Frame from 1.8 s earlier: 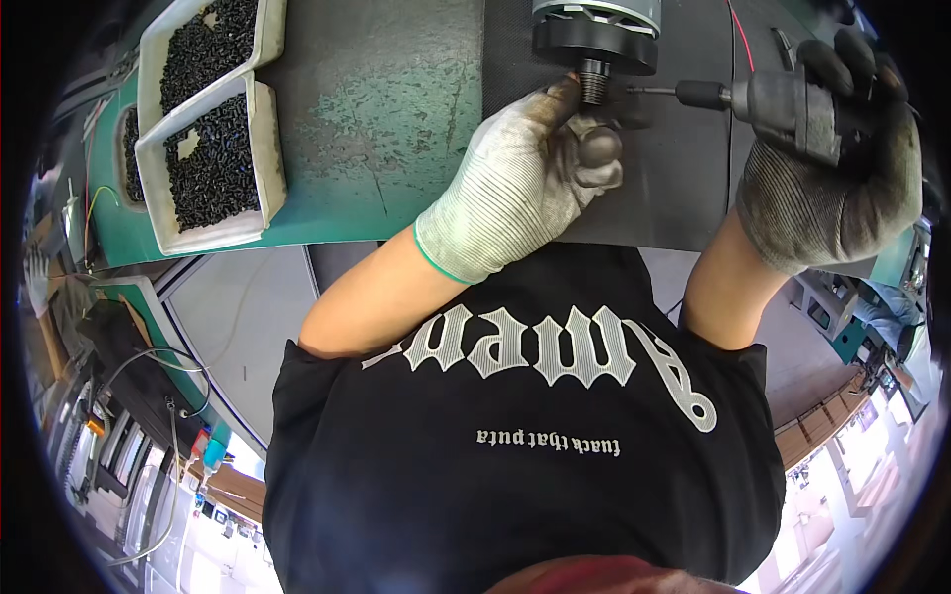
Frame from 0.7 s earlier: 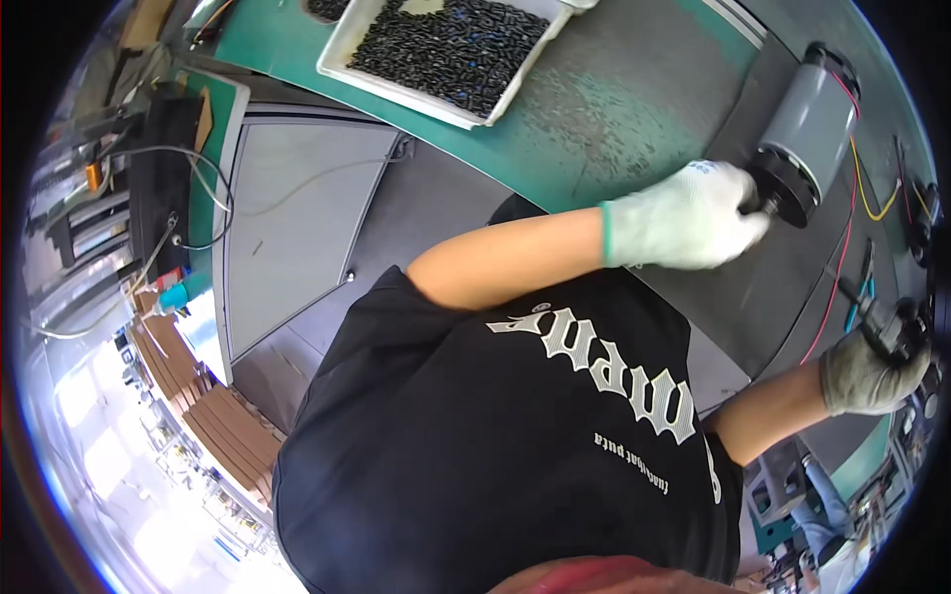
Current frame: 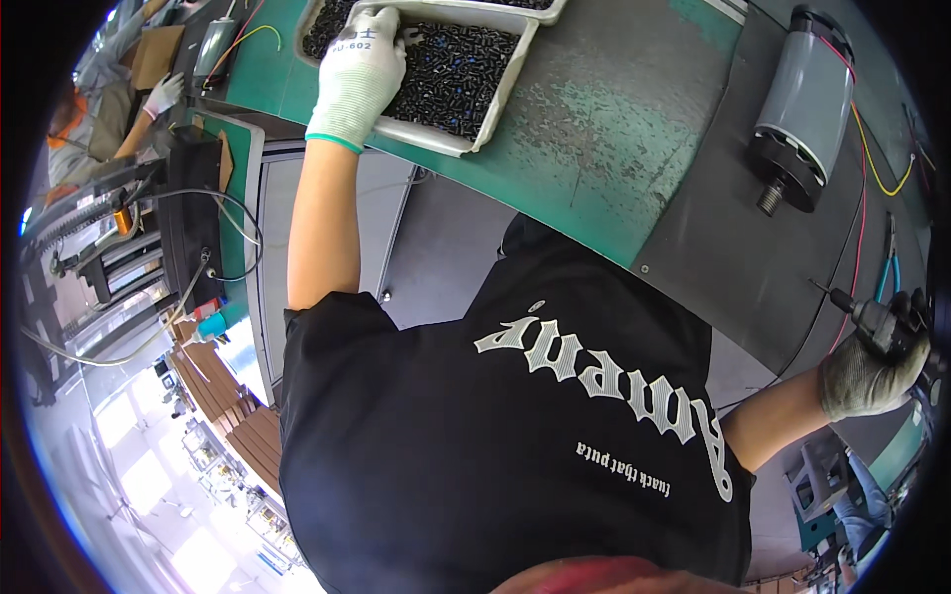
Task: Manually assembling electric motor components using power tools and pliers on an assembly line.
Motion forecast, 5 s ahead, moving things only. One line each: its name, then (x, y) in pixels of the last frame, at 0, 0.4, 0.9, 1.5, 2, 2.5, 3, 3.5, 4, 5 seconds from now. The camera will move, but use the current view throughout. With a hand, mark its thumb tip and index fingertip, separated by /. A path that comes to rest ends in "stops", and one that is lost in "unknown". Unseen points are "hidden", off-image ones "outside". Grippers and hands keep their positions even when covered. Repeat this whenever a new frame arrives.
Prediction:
grey electric motor with red and yellow wires: (804, 108) (804, 108) (804, 108) (804, 108) (795, 146) (794, 148) (811, 138) (797, 104) stops
pneumatic screwdriver: (880, 324) (882, 333) (910, 370) (883, 321) (883, 263) (870, 245) (897, 260) hidden hidden hidden
blue-handled circlip pliers: (890, 255) (890, 255) (890, 255) (890, 255) (890, 255) (890, 255) (890, 255) (890, 255) (896, 264) (919, 325)
left hand: (399, 36)/(388, 21) (415, 39)/(403, 15) (795, 233)/(819, 246) (786, 253)/(770, 266) (770, 194)/(782, 223) (781, 208)/(778, 236) (786, 212)/(774, 230) (724, 206)/(710, 189) (303, 18)/(297, 15) (554, 4)/outside
right hand: (916, 344)/(920, 316) (926, 362)/(933, 316) unknown

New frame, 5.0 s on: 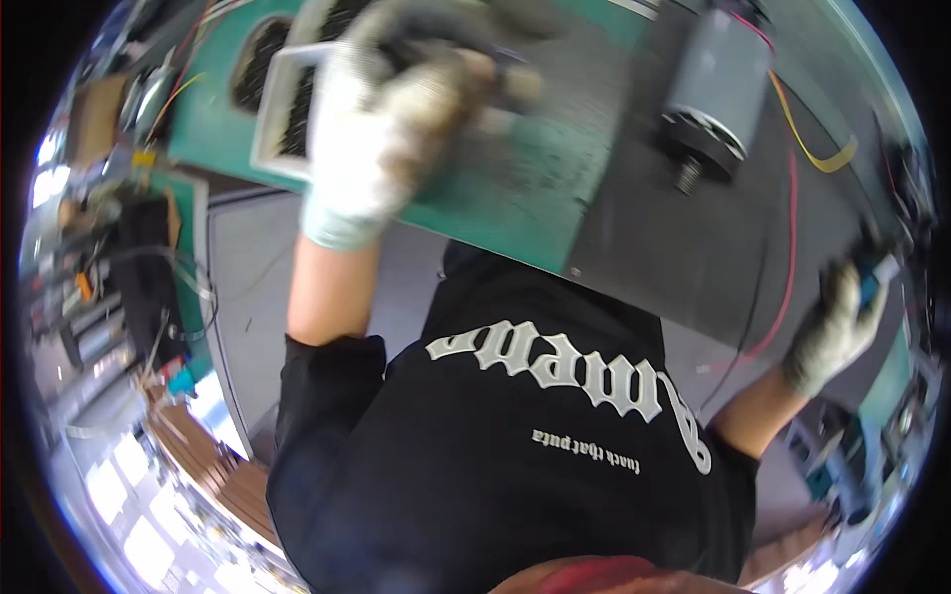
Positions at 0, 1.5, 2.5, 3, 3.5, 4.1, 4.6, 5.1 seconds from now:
grey electric motor with red and yellow wires: (718, 82) hidden hidden hidden (704, 83) (777, 197) (767, 201) (759, 205)
blue-handled circlip pliers: (871, 267) (850, 232) (818, 199) (812, 197) (788, 45) (895, 255) (880, 278) (833, 206)
left hand: (434, 41)/(461, 25) (759, 128)/(764, 125) (752, 126)/(749, 131) (751, 127)/(744, 131) (757, 9)/outside (776, 333)/(859, 96) (773, 337)/(843, 226) (756, 349)/(870, 199)
right hand: (843, 262)/(869, 236) (827, 237)/(853, 174) (812, 221)/(830, 155) (812, 221)/(826, 154) (790, 55)/(779, 51) (905, 328)/(912, 210) (904, 279)/(910, 191) (780, 235)/(823, 209)

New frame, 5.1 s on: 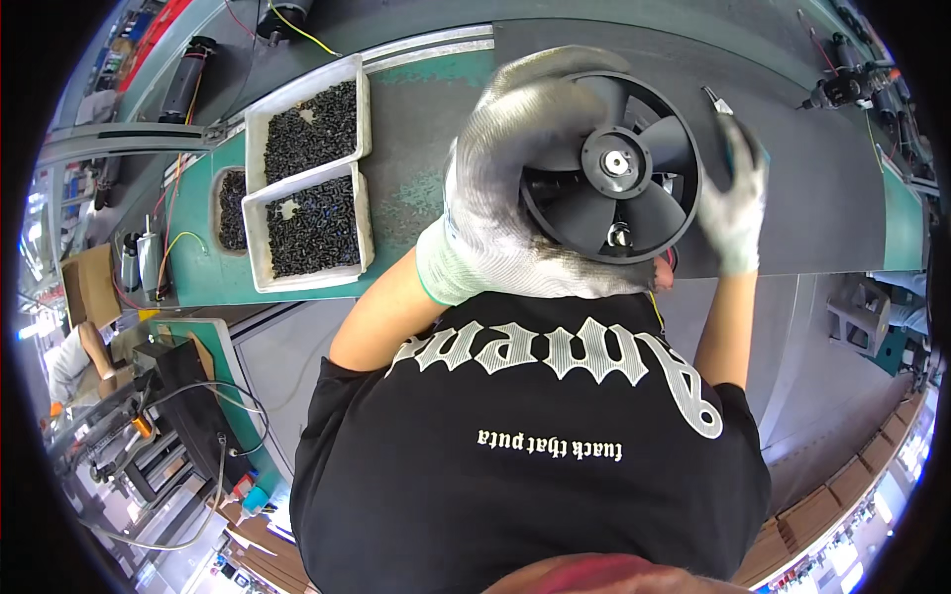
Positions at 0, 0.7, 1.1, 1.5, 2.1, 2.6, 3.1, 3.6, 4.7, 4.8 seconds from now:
grey electric motor with red and yellow wires: (612, 166) outside stops
grey electric motor with red and green wires: (285, 15) (285, 15) outside outside (493, 36) (541, 76) (538, 81) (538, 81) (561, 116) (562, 114)
pneumatic screwdriver: (847, 86) (847, 86) (847, 86) (847, 86) (847, 86) (847, 86) (847, 86) (843, 98) (654, 176) (654, 168)
left hand: (639, 283)/(614, 121) (245, 331)/(256, 322) (248, 270)/(231, 294) (250, 276)/(234, 301) (502, 224)/(467, 178) (363, 154)/(352, 149) (299, 127)/(289, 115) (288, 136)/(280, 134) (569, 175)/(592, 185) (557, 168)/(577, 167)
right hand: (686, 167)/(715, 120) outside outside/(330, 5) (302, 22)/(315, 30) (574, 90)/(598, 111) (581, 173)/(587, 199) (869, 166)/(883, 182) (832, 88)/(830, 63) (816, 170)/(783, 119) (819, 165)/(788, 113)

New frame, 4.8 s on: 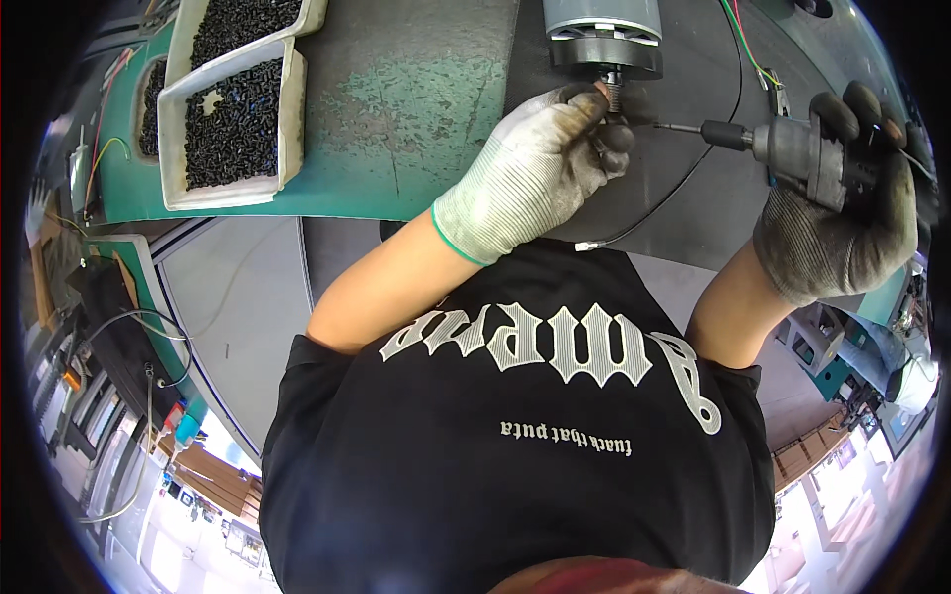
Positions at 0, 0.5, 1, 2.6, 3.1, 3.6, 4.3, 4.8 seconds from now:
grey electric motor with red and green wires: (603, 22) (606, 33) (621, 38) (613, 2) stops
pneumatic screwdriver: (807, 157) (795, 133) (782, 120) hidden hidden (828, 177) (839, 223) (837, 234)
left hand: (587, 81)/(614, 88) (600, 97)/(599, 101) (615, 108)/(635, 112) (209, 98)/(195, 93) (207, 97)/(190, 94) (207, 101)/(201, 92) (288, 160)/(338, 106) (625, 132)/(663, 150)

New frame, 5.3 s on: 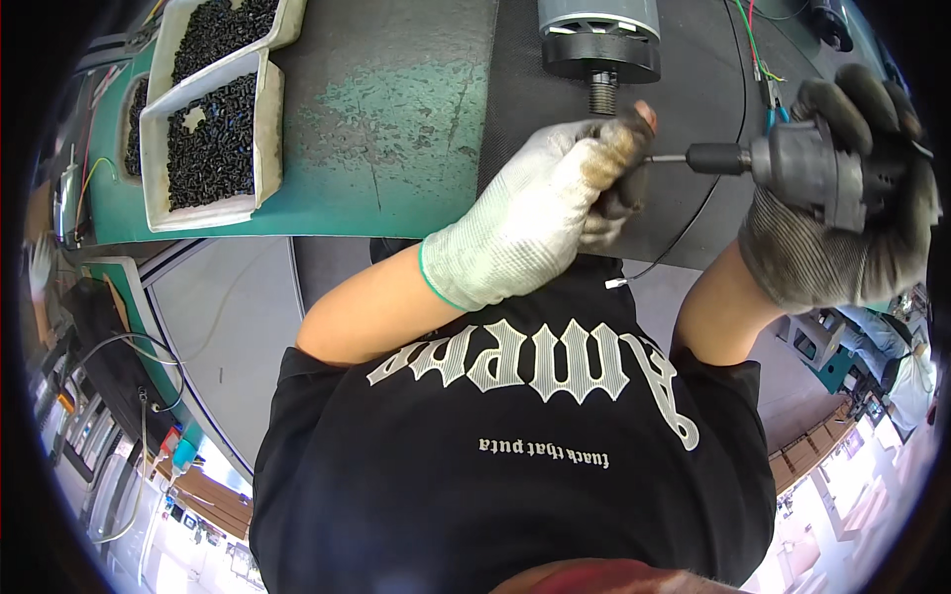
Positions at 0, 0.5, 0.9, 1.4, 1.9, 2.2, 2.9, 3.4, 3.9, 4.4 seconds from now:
grey electric motor with red and green wires: (599, 24) (592, 19) (597, 23) (599, 30) (593, 4) (571, 2) outside stops
pneumatic screwdriver: (814, 171) (757, 97) (778, 103) (770, 105) (765, 87) (879, 154) hidden hidden hidden hidden
blue-handled circlip pliers: (771, 98) (771, 98) (771, 98) (771, 98) (771, 98) (771, 98) (785, 99) (784, 101) (830, 145) (864, 135)
left hand: (630, 128)/(648, 187) (583, 85)/(627, 107) (594, 96)/(644, 114) (601, 97)/(638, 119) (598, 96)/(611, 135) (581, 110)/(547, 110) (124, 137)/(115, 151) (128, 126)/(123, 133) (105, 141)/(105, 141) outside/(655, 18)

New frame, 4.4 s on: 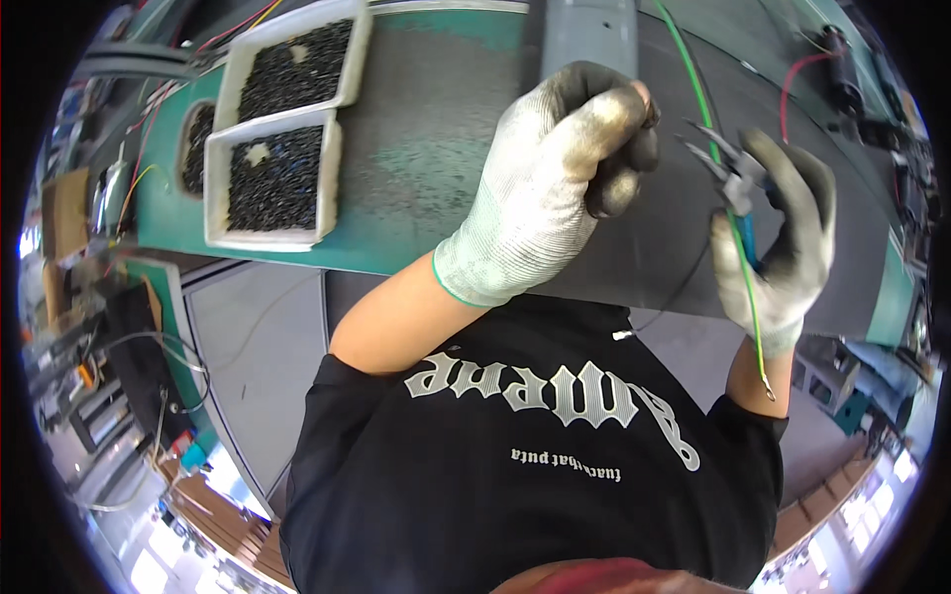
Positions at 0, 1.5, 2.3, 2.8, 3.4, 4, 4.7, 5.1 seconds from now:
grey electric motor with red and green wires: (591, 33) (592, 53) (732, 187) (699, 189) outside (792, 7) stops
blue-handled circlip pliers: (739, 186) (695, 19) (827, 238) (787, 131) (792, 152) stops
left hand: (622, 92)/(637, 108) outside (722, 360)/(818, 192) (692, 313)/(775, 95) (622, 291)/(627, 231) (515, 233)/(517, 210) (769, 184)/(739, 147) (732, 298)/(723, 260)
right hand: (718, 208)/(753, 142) (696, 28)/(676, 29) (876, 325)/(876, 214) (737, 179)/(772, 140) outside outside (710, 6)/outside (677, 69)/(672, 85)

